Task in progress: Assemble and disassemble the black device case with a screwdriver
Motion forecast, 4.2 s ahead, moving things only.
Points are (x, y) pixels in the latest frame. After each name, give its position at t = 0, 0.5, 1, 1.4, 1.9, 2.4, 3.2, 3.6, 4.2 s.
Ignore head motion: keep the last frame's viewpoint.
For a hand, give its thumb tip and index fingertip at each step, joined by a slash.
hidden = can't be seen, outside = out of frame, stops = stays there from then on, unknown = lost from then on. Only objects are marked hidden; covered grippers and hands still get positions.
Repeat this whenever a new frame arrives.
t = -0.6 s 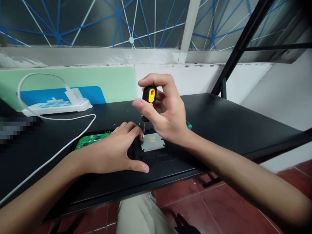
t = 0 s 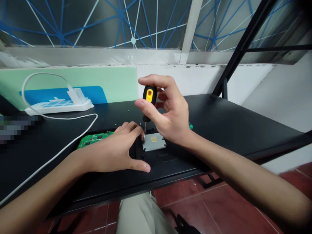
black and yellow screwdriver: (148, 107) (151, 104) (168, 93) (179, 87) (179, 88) (178, 88) (166, 116) (166, 120) (179, 137)
silver metal plate with yellow pad: (154, 142) (154, 142) (154, 142) (154, 142) (154, 142) (154, 142) (154, 142) (154, 142) (149, 146)
left hand: (151, 167)/(145, 141) (151, 167)/(144, 143) (139, 174)/(136, 147) (146, 138)/(138, 129) (145, 138)/(145, 126) (144, 136)/(145, 127) (147, 159)/(147, 134) (148, 161)/(145, 141) (151, 157)/(145, 142)
right hand: (140, 102)/(137, 82) (152, 93)/(147, 71) (166, 82)/(165, 68) (159, 85)/(162, 73) (159, 85)/(161, 72) (161, 84)/(163, 70) (153, 110)/(154, 107) (154, 116)/(155, 112) (150, 112)/(153, 106)

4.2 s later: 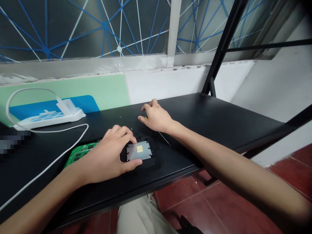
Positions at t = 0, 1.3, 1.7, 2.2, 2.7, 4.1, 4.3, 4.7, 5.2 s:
silver metal plate with yellow pad: (139, 151) (124, 130) (118, 124) (120, 124) (121, 122) (120, 124) (118, 118) (122, 124) (121, 124)
left hand: (142, 162)/(136, 147) (127, 138)/(121, 123) (121, 132)/(114, 118) (123, 132)/(116, 117) (121, 131)/(115, 114) (124, 132)/(121, 115) (123, 128)/(116, 110) (127, 133)/(123, 113) (129, 134)/(121, 113)
right hand: (140, 116)/(143, 110) (128, 115)/(128, 112) (128, 132)/(122, 111) (127, 134)/(120, 114) (128, 132)/(123, 112) (121, 143)/(118, 112) (124, 144)/(119, 109) (120, 142)/(117, 120) (124, 137)/(118, 116)

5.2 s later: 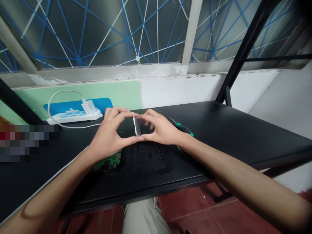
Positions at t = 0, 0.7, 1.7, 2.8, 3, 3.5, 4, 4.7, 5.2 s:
left hand: (143, 136)/(137, 117) (136, 131)/(131, 115) (135, 131)/(131, 118) (142, 134)/(136, 115) (144, 136)/(137, 117) (141, 134)/(136, 117) (138, 132)/(132, 116) (133, 131)/(130, 117) (137, 133)/(132, 118)
right hand: (138, 139)/(134, 118) (141, 133)/(139, 115) (140, 134)/(138, 116) (135, 146)/(133, 121) (134, 145)/(133, 124) (137, 139)/(134, 121) (141, 135)/(140, 117) (142, 133)/(140, 115) (141, 135)/(139, 117)

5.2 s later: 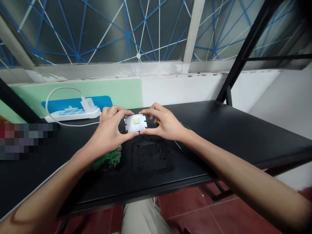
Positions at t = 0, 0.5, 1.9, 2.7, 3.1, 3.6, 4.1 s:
black and yellow screwdriver: (159, 123) (159, 123) (159, 123) (165, 127) (165, 111) (165, 108) (165, 106)
silver metal plate with yellow pad: (136, 123) (144, 136) (151, 152) stops
left hand: (138, 131)/(133, 116) (146, 146)/(142, 131) (153, 164)/(148, 147) (142, 149)/(147, 145) (141, 150)/(147, 143) (141, 151)/(147, 137) (141, 151)/(145, 132)
right hand: (142, 134)/(140, 115) (147, 113)/(146, 111) (152, 116)/(153, 114) (157, 124)/(157, 121) (158, 102)/(157, 95) (157, 102)/(158, 90) (156, 104)/(154, 95)

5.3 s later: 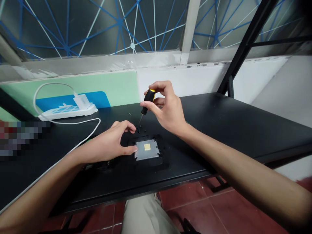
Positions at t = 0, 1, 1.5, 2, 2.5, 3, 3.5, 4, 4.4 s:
black and yellow screwdriver: (147, 104) (164, 105) (160, 108) (160, 109) (160, 109) (161, 107) (161, 108) (162, 106) (163, 104)
left hand: (136, 147)/(134, 132) (140, 131)/(143, 125) (140, 132)/(145, 131) (138, 132)/(144, 131) (141, 133)/(147, 134) (147, 140)/(152, 139) (145, 140)/(153, 140) (149, 142)/(153, 141) (152, 142)/(153, 139)
right hand: (142, 104)/(150, 89) (165, 93)/(161, 88) (162, 97)/(158, 92) (163, 96)/(159, 92) (163, 96)/(159, 92) (164, 95)/(159, 90) (163, 94)/(159, 90) (164, 92)/(161, 89) (167, 89)/(164, 88)

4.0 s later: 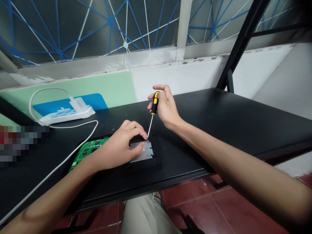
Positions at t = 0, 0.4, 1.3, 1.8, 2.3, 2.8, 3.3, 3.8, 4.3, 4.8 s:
black and yellow screwdriver: (155, 107) (156, 104) (156, 102) (155, 102) (151, 100) (155, 101) (151, 105) (150, 106) (146, 107) (146, 107)
small black screw: (147, 140) (144, 137) (140, 132) (140, 133) (138, 132) (149, 138) (148, 141) (148, 141) (146, 141) (145, 141)
left hand: (143, 143)/(147, 142) (146, 143)/(147, 140) (142, 134)/(140, 136) (142, 135)/(140, 139) (140, 134)/(139, 137) (139, 130)/(141, 130) (133, 133)/(141, 135) (134, 134)/(142, 135) (133, 132)/(140, 134) (133, 131)/(139, 133)
right hand: (158, 91)/(154, 89) (160, 89)/(157, 87) (162, 88)/(160, 84) (160, 87)/(158, 83) (153, 87)/(152, 75) (156, 85)/(153, 76) (148, 90)/(146, 80) (145, 92)/(143, 80) (146, 91)/(139, 82) (144, 91)/(138, 84)

